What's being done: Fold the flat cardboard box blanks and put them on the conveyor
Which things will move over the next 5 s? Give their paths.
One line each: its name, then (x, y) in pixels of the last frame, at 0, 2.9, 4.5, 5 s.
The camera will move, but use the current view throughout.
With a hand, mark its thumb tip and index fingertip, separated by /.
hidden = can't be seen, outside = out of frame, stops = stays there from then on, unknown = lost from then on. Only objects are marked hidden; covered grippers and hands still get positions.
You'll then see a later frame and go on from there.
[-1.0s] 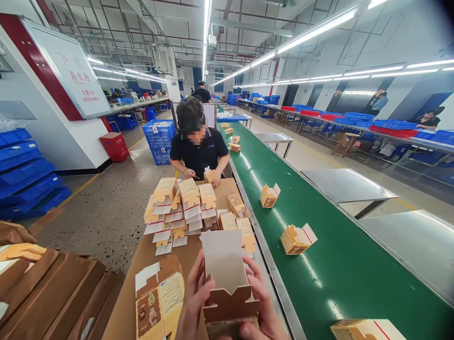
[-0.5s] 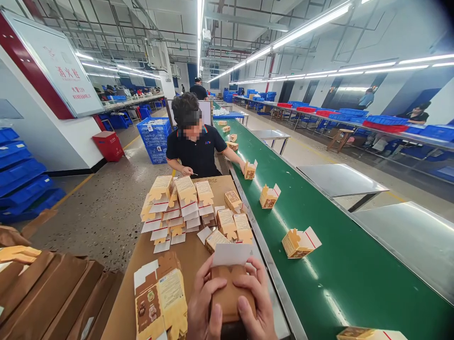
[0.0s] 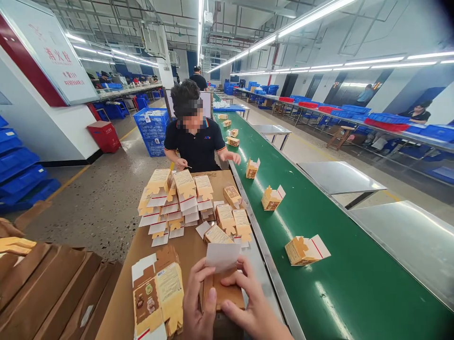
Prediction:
yellow-brown cardboard box: (158, 296) (222, 281) (216, 237) hidden
yellow-brown cardboard box: hidden (162, 298) (179, 284) (214, 286)
right hand: (222, 306)/(221, 287) (237, 295)/(222, 282) (216, 258)/(216, 244) (235, 299)/(229, 255)

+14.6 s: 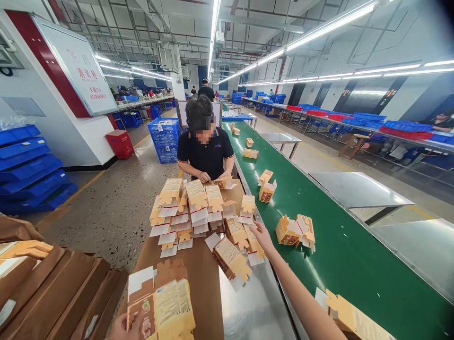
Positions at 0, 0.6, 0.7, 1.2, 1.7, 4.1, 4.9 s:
yellow-brown cardboard box: (162, 304) (225, 299) (224, 304) (218, 306) (232, 306) hidden hidden
yellow-brown cardboard box: hidden (166, 322) (166, 322) (166, 322) (166, 322) (221, 308) (238, 249)
yellow-brown cardboard box: hidden hidden hidden hidden hidden (159, 328) (170, 313)
left hand: (149, 301)/(136, 311) outside/(206, 290) outside/(207, 299) (201, 319)/(205, 292) (219, 315)/(219, 292) (209, 332)/(214, 309) (179, 291)/(160, 289)
right hand: (249, 223)/(249, 220) (244, 327)/(237, 273) (247, 333)/(236, 283) outside/(228, 306) (247, 323)/(241, 305) unknown

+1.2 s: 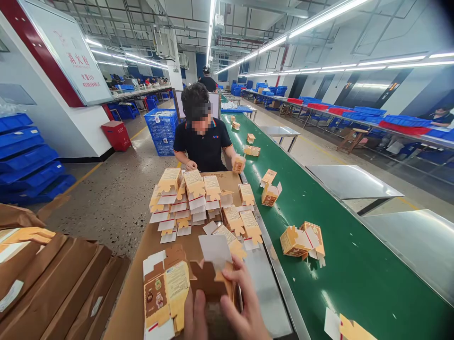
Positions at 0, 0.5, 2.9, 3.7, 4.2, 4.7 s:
yellow-brown cardboard box: (213, 279) (226, 277) hidden hidden hidden hidden
yellow-brown cardboard box: (166, 292) (166, 292) (216, 280) (234, 233) (218, 236) hidden
yellow-brown cardboard box: hidden hidden (159, 295) (170, 289) (183, 281) (218, 273)
left hand: (198, 289)/(202, 269) (213, 283)/(215, 267) (205, 298)/(209, 281) (178, 270)/(159, 269) (166, 277)/(164, 274) unknown
right hand: (225, 304)/(223, 278) (238, 290)/(234, 277) unknown

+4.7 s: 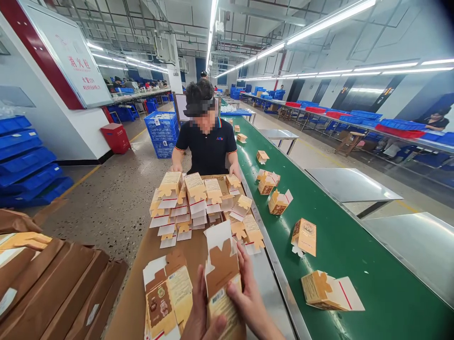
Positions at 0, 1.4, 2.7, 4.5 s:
yellow-brown cardboard box: (223, 281) (244, 236) (247, 233) hidden
yellow-brown cardboard box: (169, 298) (168, 304) (222, 282) (239, 235)
right hand: (229, 291)/(234, 248) (245, 240)/(247, 239) (231, 292)/(232, 275) (265, 205)/(263, 207)

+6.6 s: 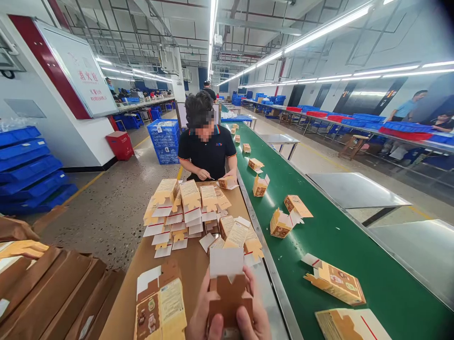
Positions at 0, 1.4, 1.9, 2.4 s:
yellow-brown cardboard box: (229, 293) (236, 247) (232, 242) (232, 242)
yellow-brown cardboard box: (160, 308) (153, 305) (193, 292) (206, 306)
left hand: (220, 311)/(221, 281) (141, 303)/(133, 310) (198, 319)/(178, 271) (195, 327)/(202, 302)
right hand: (241, 311)/(224, 289) (236, 221)/(238, 219) (212, 316)/(202, 275) (221, 327)/(209, 296)

